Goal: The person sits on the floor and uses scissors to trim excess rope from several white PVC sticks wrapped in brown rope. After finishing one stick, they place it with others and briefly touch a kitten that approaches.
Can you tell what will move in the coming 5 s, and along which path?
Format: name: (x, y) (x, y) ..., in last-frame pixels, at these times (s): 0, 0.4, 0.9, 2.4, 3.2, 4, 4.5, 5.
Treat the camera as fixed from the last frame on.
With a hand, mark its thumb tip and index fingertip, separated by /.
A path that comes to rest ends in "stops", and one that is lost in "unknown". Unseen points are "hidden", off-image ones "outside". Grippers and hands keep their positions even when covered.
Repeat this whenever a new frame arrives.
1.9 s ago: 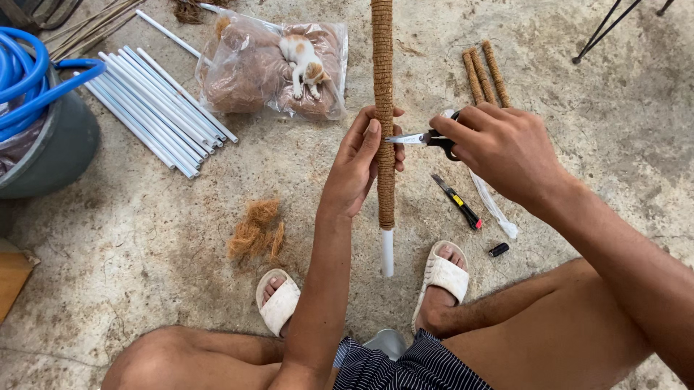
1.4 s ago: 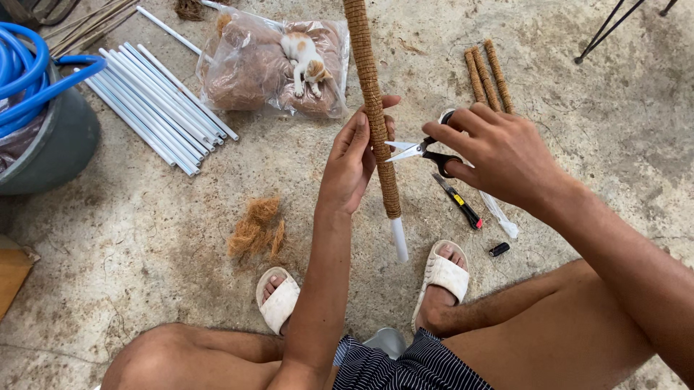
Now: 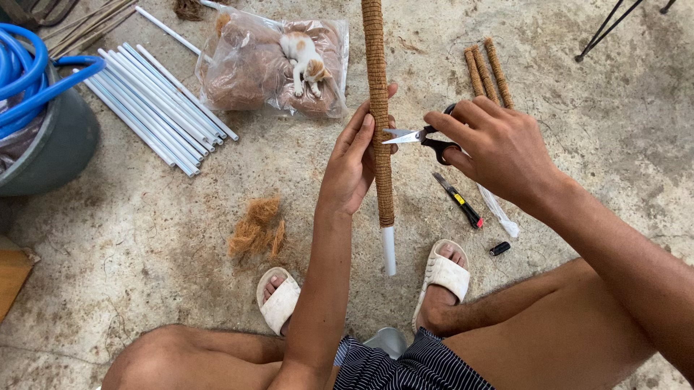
rope-wrapped PVC stick: (381, 132) (378, 133) (379, 137) (381, 140) (378, 135) (377, 141) (366, 140) (366, 140)
black-handled scissors: (421, 135) (417, 146) (421, 145) (419, 150) (423, 148) (418, 159) (414, 172) (410, 180)
left hand: (370, 119)/(381, 93) (367, 117)/(380, 90) (368, 117)/(380, 91) (372, 121)/(376, 100) (369, 118)/(380, 91) (363, 116)/(379, 92) (352, 112)/(370, 89) (352, 112)/(366, 87)
right hand: (442, 153)/(429, 121) (436, 161)/(425, 129) (441, 160)/(428, 126) (441, 163)/(427, 135) (443, 165)/(428, 132) (441, 171)/(423, 140) (437, 183)/(414, 151) (438, 189)/(411, 160)

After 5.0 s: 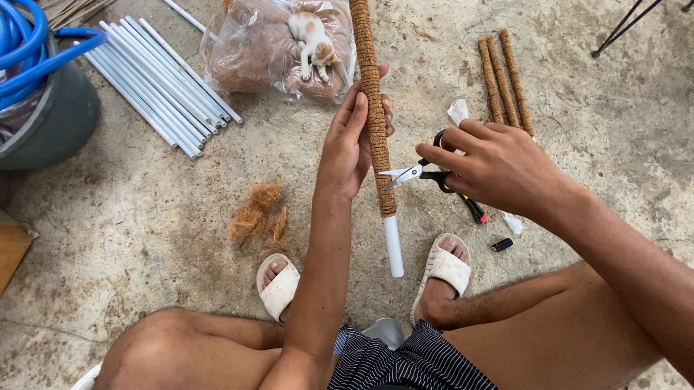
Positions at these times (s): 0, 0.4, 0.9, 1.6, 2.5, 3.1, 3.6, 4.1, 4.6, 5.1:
rope-wrapped PVC stick: (376, 128) (375, 127) (374, 128) (375, 127) (365, 128) (361, 129) stops
black-handled scissors: (420, 171) (422, 172) (420, 175) (418, 173) (414, 191) (420, 182) (422, 181) (419, 181) (424, 176) (413, 189)
left hand: (364, 97)/(380, 72) (362, 98)/(375, 72) (361, 98)/(372, 75) (366, 99)/(366, 79) (350, 93)/(366, 65) (345, 93)/(361, 65) (343, 92)/(361, 65) (341, 92)/(359, 66) (336, 89)/(351, 60) (339, 92)/(352, 64)
right hand: (448, 182)/(422, 150) (446, 187)/(422, 150) (445, 191)/(417, 156) (446, 188)/(420, 157) (442, 207)/(407, 168) (451, 192)/(421, 162) (448, 189)/(422, 161) (448, 182)/(418, 161) (449, 188)/(424, 158) (439, 201)/(406, 168)

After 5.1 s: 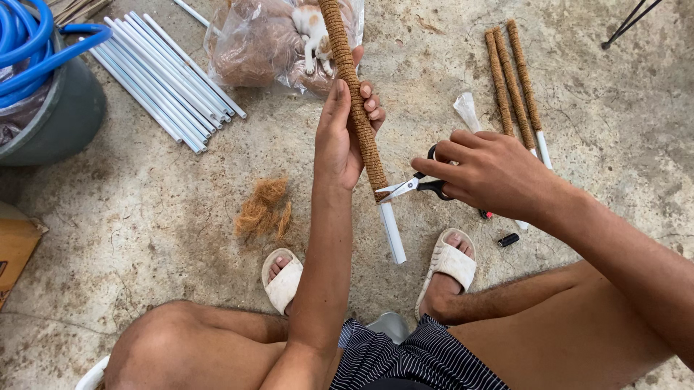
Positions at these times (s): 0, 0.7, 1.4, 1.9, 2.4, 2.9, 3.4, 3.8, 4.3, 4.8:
rope-wrapped PVC stick: (360, 119) (359, 116) (360, 116) (363, 121) (363, 121) (363, 120) (366, 118) (370, 120) (371, 122) (376, 117)
black-handled scissors: (416, 183) (419, 184) (418, 182) (418, 180) (416, 181) (417, 178) (417, 178) (421, 176) (425, 163) (422, 166)
left hand: (341, 83)/(355, 54) (343, 82)/(353, 52) (343, 83)/(355, 53) (344, 85)/(362, 57) (344, 85)/(362, 58) (345, 85)/(361, 58) (351, 85)/(364, 57) (354, 85)/(368, 58) (356, 87)/(364, 57) (363, 89)/(359, 64)
right hand: (443, 195)/(410, 161) (448, 196)/(416, 163) (449, 188)/(418, 159) (445, 195)/(415, 159) (445, 194)/(413, 162) (449, 185)/(418, 158) (446, 191)/(413, 158) (449, 194)/(418, 157) (449, 183)/(429, 144) (449, 173)/(428, 149)

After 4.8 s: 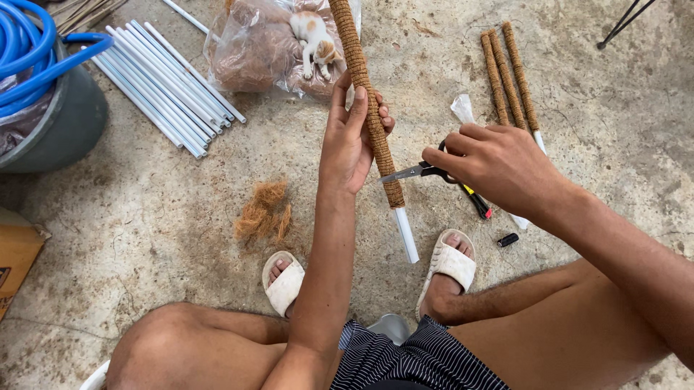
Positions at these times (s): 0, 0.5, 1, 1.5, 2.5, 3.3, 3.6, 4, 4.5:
rope-wrapped PVC stick: (374, 121) (379, 122) (389, 126) (393, 128) (393, 130) (397, 130) (395, 131) (394, 139) (396, 137)
black-handled scissors: (421, 169) (424, 153) (429, 139) (431, 136) (442, 129) (437, 134) (435, 141) stops
left hand: (360, 94)/(356, 70) (369, 98)/(368, 72) (386, 106)/(372, 76) (379, 102)/(376, 80) (386, 104)/(378, 83) (393, 108)/(381, 87) (398, 110)/(382, 88) (402, 112)/(399, 102) (387, 104)/(401, 106)
right hand: (448, 175)/(426, 152) (444, 168)/(429, 135) (450, 148)/(439, 124) (454, 153)/(443, 122) (464, 147)/(456, 114) (459, 152)/(450, 122) (458, 154)/(443, 125) (455, 163)/(443, 128) (460, 155)/(443, 126)

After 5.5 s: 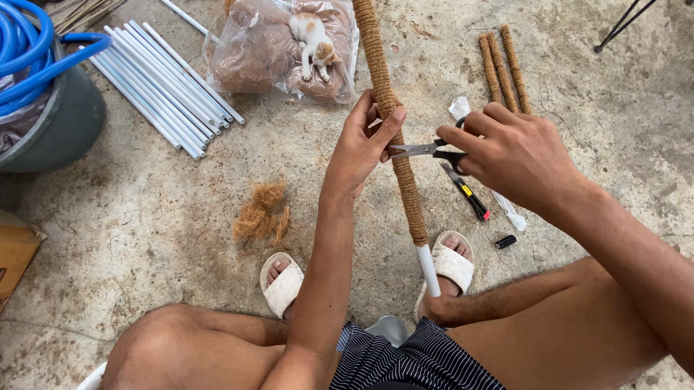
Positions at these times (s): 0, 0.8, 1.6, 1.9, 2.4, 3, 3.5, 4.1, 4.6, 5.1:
rope-wrapped PVC stick: (396, 139) (399, 140) (400, 145) (400, 150) (400, 153) (400, 152) (400, 152) (401, 139) (400, 112) (350, 93)
black-handled scissors: (434, 148) (434, 153) (436, 155) (437, 151) (434, 154) (436, 155) (439, 156) (439, 151) (453, 135) (466, 121)
left hand: (402, 112)/(397, 109) (392, 106)/(400, 119) (392, 106)/(400, 120) (391, 107)/(397, 125) (392, 106)/(398, 125) (392, 107)/(397, 127) (393, 108)/(399, 128) (400, 114)/(408, 120) (405, 123)/(413, 119) (366, 117)/(371, 106)
right hand: (458, 164)/(444, 133) (456, 163)/(442, 136) (460, 169)/(444, 136) (467, 159)/(447, 135) (461, 172)/(443, 137) (465, 166)/(445, 136) (470, 171)/(445, 138) (465, 166)/(447, 131) (473, 156)/(460, 118) (483, 144)/(476, 112)

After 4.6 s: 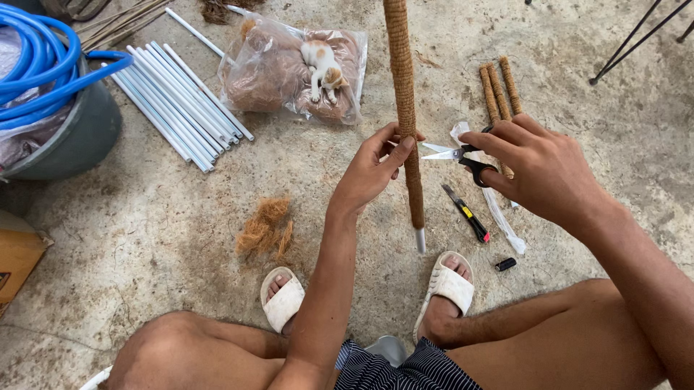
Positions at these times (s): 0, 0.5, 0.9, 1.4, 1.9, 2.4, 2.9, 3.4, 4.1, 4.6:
rope-wrapped PVC stick: (408, 132) (369, 112) (337, 108) (314, 114) (347, 103) (373, 132) (403, 177) (483, 161) (539, 118) (539, 118)
black-handled scissors: (458, 155) (474, 141) (481, 150) (485, 156) (482, 147) (482, 158) (456, 185) (489, 201) (491, 174) (446, 212)
left hand: (412, 143)/(420, 139) (375, 136)/(380, 126) (335, 119)/(351, 104) (308, 118)/(327, 98) (352, 135)/(352, 125) (368, 159)/(364, 151) (392, 164)/(399, 170) (424, 168)/(427, 169) (327, 181)/(323, 175) (229, 247)/(229, 245)
right hand: (477, 176)/(465, 139) (487, 164)/(480, 133) (494, 174)/(481, 143) (494, 181)/(494, 155) (497, 175)/(486, 147) (489, 182)/(479, 162) (450, 207)/(460, 204) (472, 210)/(476, 197) (483, 188)/(491, 178) (463, 192)/(462, 175)

